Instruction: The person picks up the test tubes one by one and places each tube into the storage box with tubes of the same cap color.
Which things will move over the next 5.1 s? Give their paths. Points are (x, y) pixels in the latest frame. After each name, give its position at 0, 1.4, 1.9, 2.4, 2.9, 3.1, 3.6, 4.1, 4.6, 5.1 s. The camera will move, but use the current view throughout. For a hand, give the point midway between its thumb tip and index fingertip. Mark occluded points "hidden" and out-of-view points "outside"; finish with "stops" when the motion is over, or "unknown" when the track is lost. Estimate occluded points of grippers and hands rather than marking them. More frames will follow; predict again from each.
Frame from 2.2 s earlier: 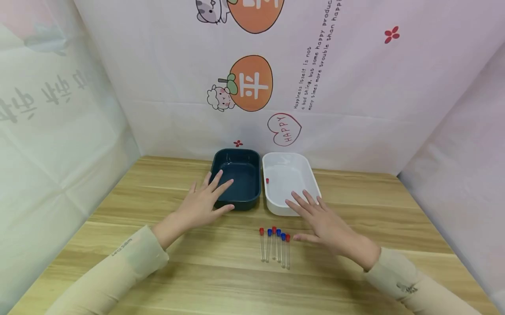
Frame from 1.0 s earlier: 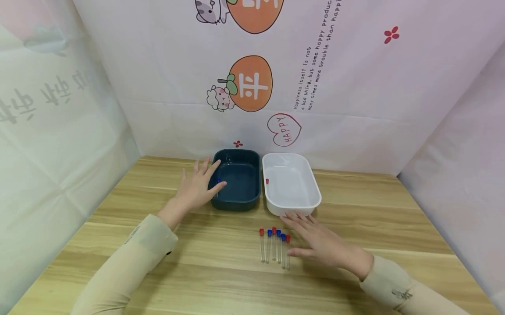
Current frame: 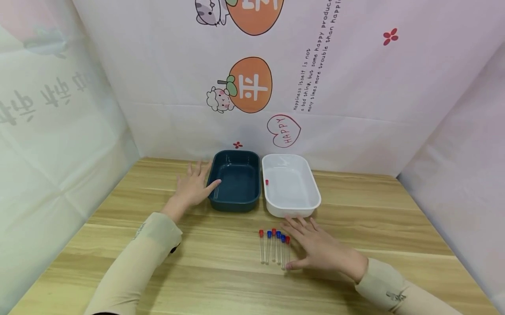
red-capped clear test tube: (289, 252) (289, 252) (289, 252) (288, 252) (286, 252) (288, 249) (291, 241) (292, 227) (292, 215) (291, 208)

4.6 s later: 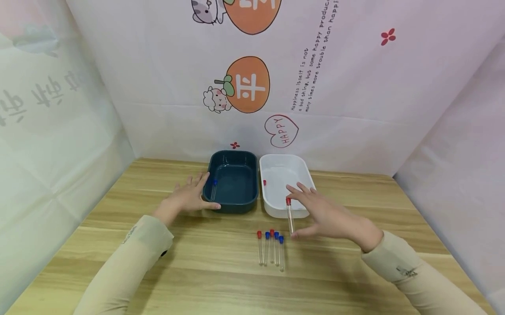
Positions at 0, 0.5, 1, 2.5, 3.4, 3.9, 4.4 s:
red-capped clear test tube: (290, 216) (289, 209) (289, 200) (278, 192) (275, 191) (272, 191) (269, 190)
right hand: (294, 215) (293, 209) (292, 199) (283, 191) (279, 190) (277, 189) (274, 189)

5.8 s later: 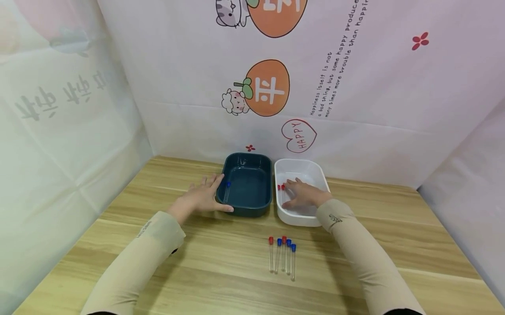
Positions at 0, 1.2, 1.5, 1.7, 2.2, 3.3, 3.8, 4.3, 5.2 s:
right hand: (287, 195) (295, 186) (293, 182) (293, 180) (299, 189) (309, 225) (307, 239) (305, 247) (296, 254)

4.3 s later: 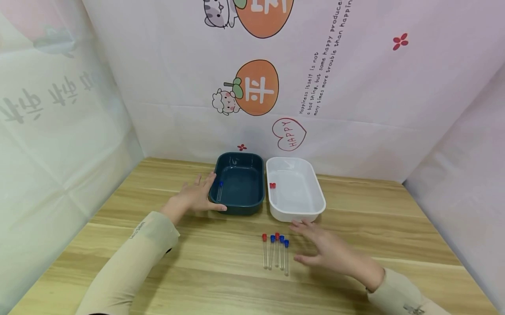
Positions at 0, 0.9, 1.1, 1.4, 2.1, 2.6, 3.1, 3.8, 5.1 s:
blue-capped clear test tube: (286, 257) (286, 257) (287, 259) (287, 260) (287, 260) (287, 260) (288, 258) (293, 247) (286, 205)
right hand: (296, 242) (289, 249) (288, 251) (288, 253) (289, 255) (290, 255) (291, 252) (296, 240) (290, 204)

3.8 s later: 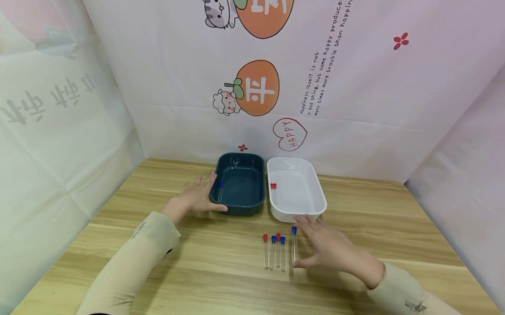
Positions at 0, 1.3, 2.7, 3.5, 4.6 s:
blue-capped clear test tube: (294, 247) (287, 205) (258, 187) (241, 187) (232, 189)
right hand: (297, 240) (291, 203) (261, 185) (245, 184) (236, 187)

